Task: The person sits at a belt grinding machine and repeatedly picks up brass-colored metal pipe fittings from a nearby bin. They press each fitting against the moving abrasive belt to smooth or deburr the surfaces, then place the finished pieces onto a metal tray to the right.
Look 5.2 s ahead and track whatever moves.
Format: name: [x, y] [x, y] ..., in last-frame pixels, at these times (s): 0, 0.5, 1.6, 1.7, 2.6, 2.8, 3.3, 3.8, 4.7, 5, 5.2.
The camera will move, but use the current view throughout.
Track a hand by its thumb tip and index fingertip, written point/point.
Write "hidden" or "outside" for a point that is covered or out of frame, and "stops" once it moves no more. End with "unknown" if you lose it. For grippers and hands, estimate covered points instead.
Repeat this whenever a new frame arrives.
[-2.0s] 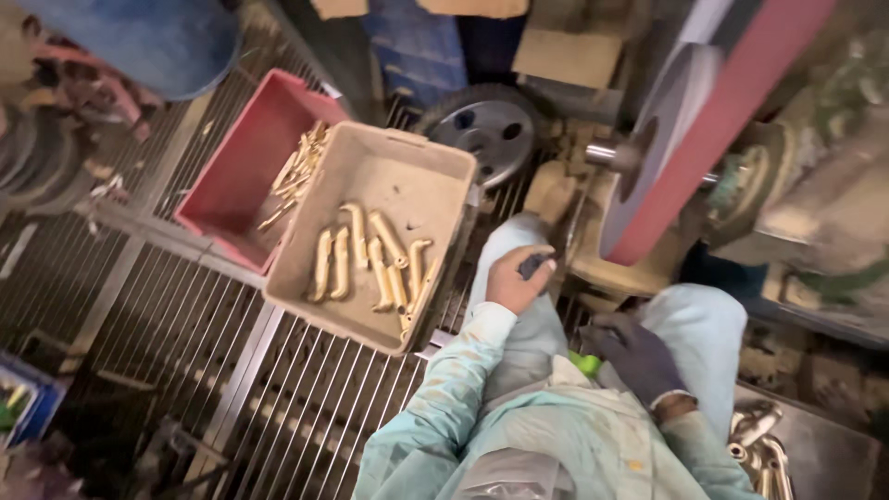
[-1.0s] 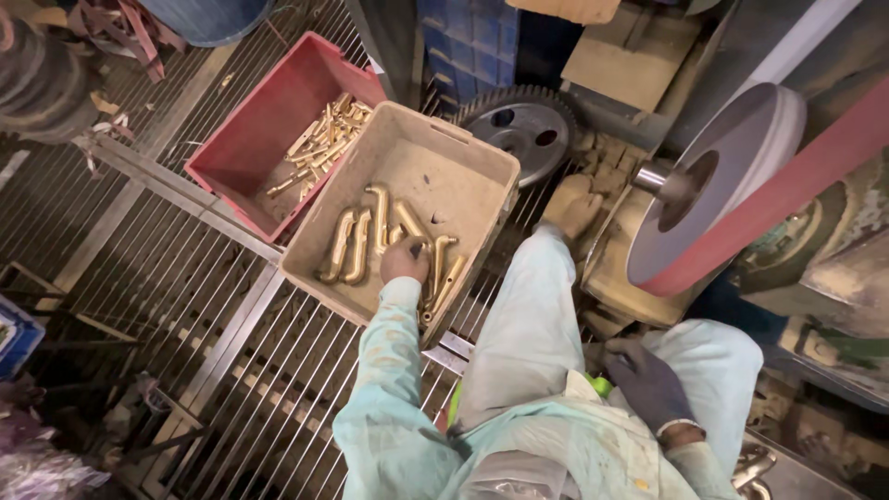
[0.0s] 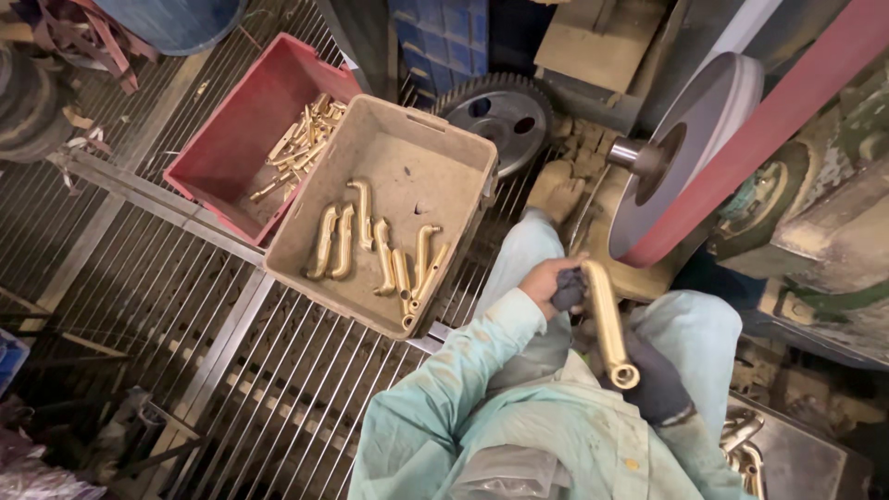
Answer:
curved brass spout fitting: [607, 319] [614, 310] [618, 296] [619, 297] [631, 274] [630, 268] [618, 266] [610, 260] [622, 261] stops
small dark cloth pad: [568, 289] [584, 299] [595, 294] [596, 294] [586, 282] [586, 279] hidden hidden hidden hidden hidden
left hand: [581, 251]/[589, 267] [600, 263]/[610, 276] [609, 267]/[619, 273] [611, 266]/[620, 272] [599, 265]/[611, 277] [595, 261]/[609, 275] [590, 255]/[605, 259] [593, 248]/[604, 257] [599, 252]/[608, 260] [600, 259]/[609, 260] [619, 255]/[623, 257]
right hand: [620, 335]/[587, 325] [624, 332]/[608, 318] [639, 320]/[615, 302] [642, 320]/[617, 303] [652, 288]/[618, 274] [647, 279]/[620, 269] [603, 283]/[610, 267] [599, 277]/[601, 272] [639, 261]/[620, 255] [635, 275]/[619, 257] [602, 276]/[606, 267]

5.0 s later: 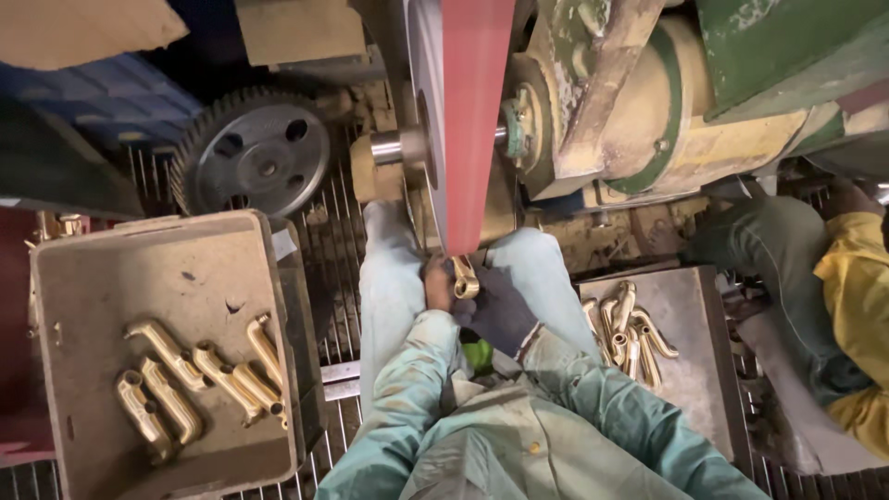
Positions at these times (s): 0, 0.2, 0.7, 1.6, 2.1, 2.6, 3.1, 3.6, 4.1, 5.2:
left hand: [449, 250]/[458, 244] [460, 238]/[466, 236] [445, 249]/[453, 240] [433, 248]/[453, 252] [438, 238]/[460, 243] [436, 248]/[460, 252] [440, 242]/[462, 245] [443, 243]/[461, 245] [445, 245]/[461, 242] [429, 233]/[449, 234]
right hand: [474, 279]/[452, 270] [451, 291]/[450, 278] [478, 278]/[461, 282] [475, 273]/[454, 270] [463, 259]/[458, 262] [484, 269]/[461, 272] [470, 258]/[456, 258] [465, 260]/[451, 264] [476, 269]/[459, 273] [464, 268]/[463, 272]

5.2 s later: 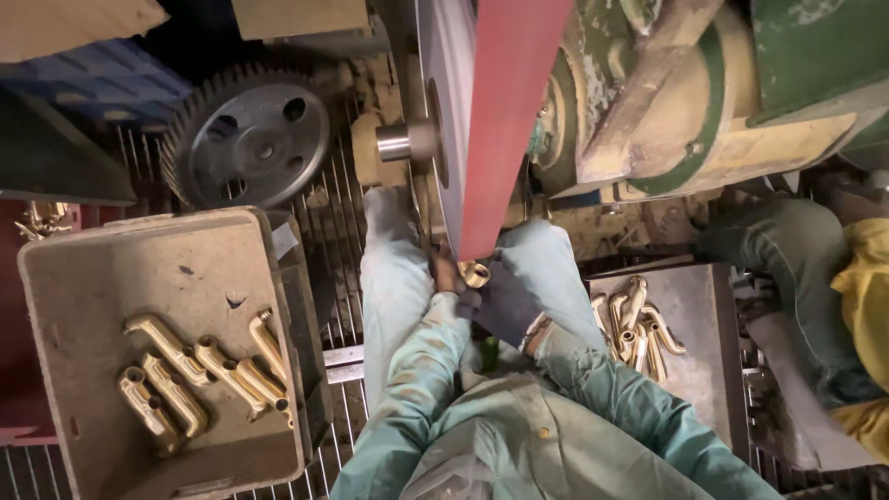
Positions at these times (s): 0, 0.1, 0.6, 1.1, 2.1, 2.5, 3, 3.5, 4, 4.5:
curved brass spout fitting: [472, 271] [473, 269] [471, 272] [471, 269] [473, 276] [471, 275] [473, 275] [469, 286] [476, 306] [481, 308]
small dark cloth pad: hidden hidden hidden hidden hidden hidden hidden hidden [443, 311] [385, 355]
left hand: [438, 224]/[459, 224] [441, 225]/[464, 226] [441, 232]/[469, 233] [440, 233]/[464, 232] [430, 224]/[451, 220] [432, 238]/[447, 234] [434, 225]/[450, 224] [433, 253]/[439, 249] [426, 280]/[432, 268] [411, 363]/[384, 325]
right hand: [475, 269]/[474, 273] [469, 280]/[467, 273] [487, 275]/[469, 277] [476, 249]/[466, 253] [476, 269]/[466, 269] [494, 277]/[473, 281] [457, 298]/[460, 281] [482, 349]/[482, 329] [484, 361]/[498, 349] [489, 359]/[507, 343]

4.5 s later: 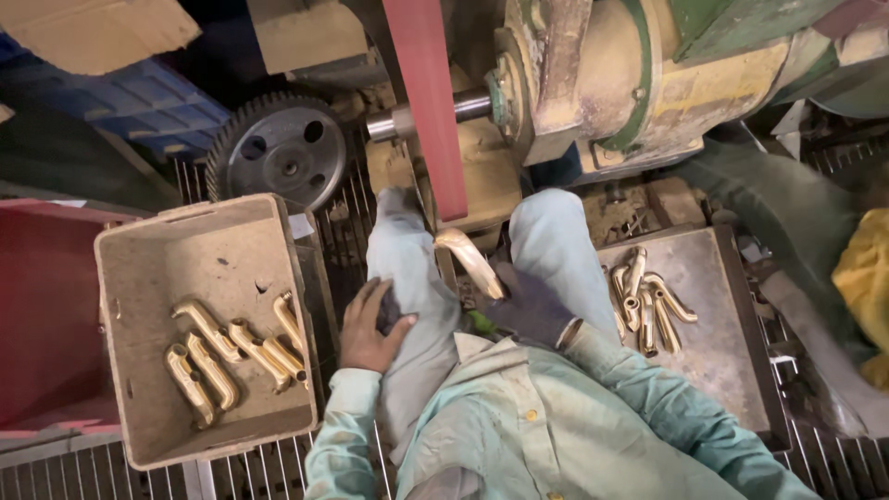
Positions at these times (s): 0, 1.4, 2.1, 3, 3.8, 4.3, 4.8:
curved brass spout fitting: [471, 260] [445, 232] [437, 227] [455, 253] [453, 240] stops
small dark cloth pad: [388, 308] [404, 255] [409, 259] [403, 269] [411, 264] [406, 256] [419, 265]
left hand: [411, 316]/[386, 282] [426, 256]/[414, 237] [414, 234]/[420, 234] [415, 260]/[410, 241] [432, 258]/[417, 239] [426, 250]/[415, 227] [426, 245]/[422, 234]
right hand: [480, 305]/[498, 293] [481, 220]/[484, 200] [472, 238]/[466, 228] [493, 261]/[498, 231] [489, 230]/[486, 217] [484, 209]/[486, 209] [485, 236]/[477, 213]

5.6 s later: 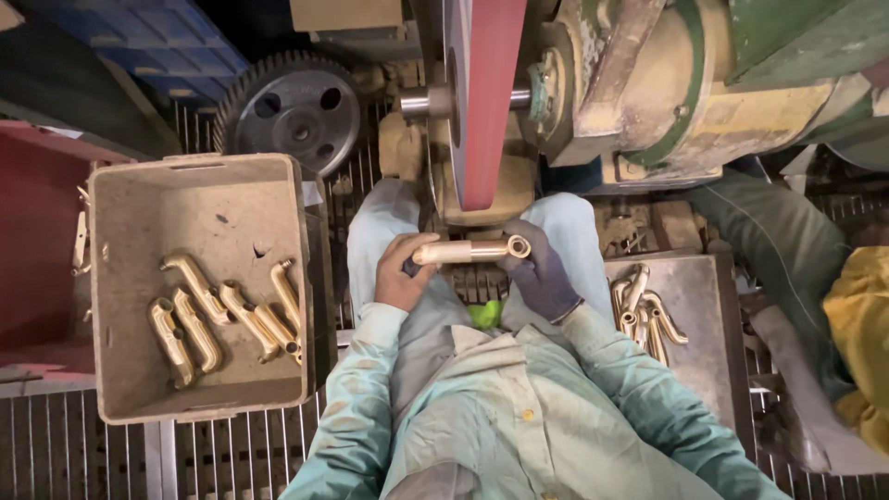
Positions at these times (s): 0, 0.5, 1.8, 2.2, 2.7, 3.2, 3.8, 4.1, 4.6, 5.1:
curved brass spout fitting: [468, 251] [460, 227] [464, 244] [482, 255] [481, 260] [497, 255] [495, 241] [487, 255] [488, 264] [483, 252]
small dark cloth pad: [411, 265] [414, 243] [411, 259] [358, 275] [369, 293] [383, 298] [442, 254] [439, 258] [444, 258] [455, 260]
left hand: [435, 268]/[434, 237] [437, 240]/[428, 215] [439, 266]/[435, 233] [383, 265]/[369, 260] [382, 296]/[371, 270] [399, 315]/[380, 277] [440, 237]/[450, 240] [439, 242]/[452, 240] [450, 246]/[461, 243] [450, 240]/[467, 243]
right hand: [507, 261]/[513, 230] [504, 209]/[495, 215] [505, 253]/[504, 232] [514, 273]/[527, 250] [516, 275]/[526, 252] [532, 275]/[544, 253] [535, 271]/[538, 253] [514, 293]/[516, 270] [493, 306]/[501, 281] [492, 281]/[497, 254]

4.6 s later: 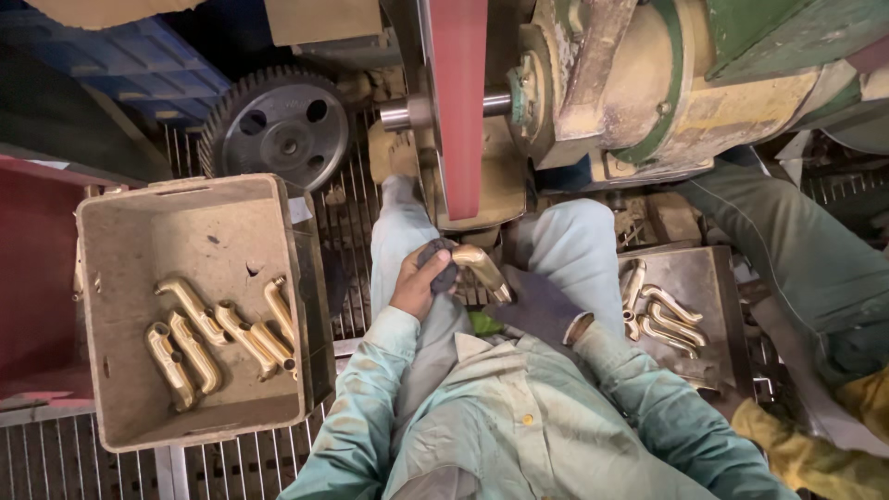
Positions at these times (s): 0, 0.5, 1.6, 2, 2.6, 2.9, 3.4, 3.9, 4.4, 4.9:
curved brass spout fitting: [483, 269] [478, 257] [479, 255] [476, 247] [478, 238] [475, 236] [480, 255] [479, 241] [483, 250] [482, 234]
small dark cloth pad: [439, 265] [450, 267] [454, 251] [457, 247] [454, 251] [450, 255] [456, 249] stops
left hand: [444, 253]/[456, 250] [444, 247]/[462, 249] [455, 240]/[456, 234] [452, 224]/[455, 221] [452, 237]/[461, 232] [447, 241]/[458, 232] [451, 233]/[458, 234] stops
right hand: [490, 311]/[498, 285] [488, 286]/[492, 258] [478, 300]/[471, 270] [476, 247]/[469, 259] [483, 273]/[491, 244] [487, 261]/[493, 238] [483, 290]/[482, 293] [480, 280]/[478, 258] [484, 280]/[485, 269] [486, 263]/[496, 242]

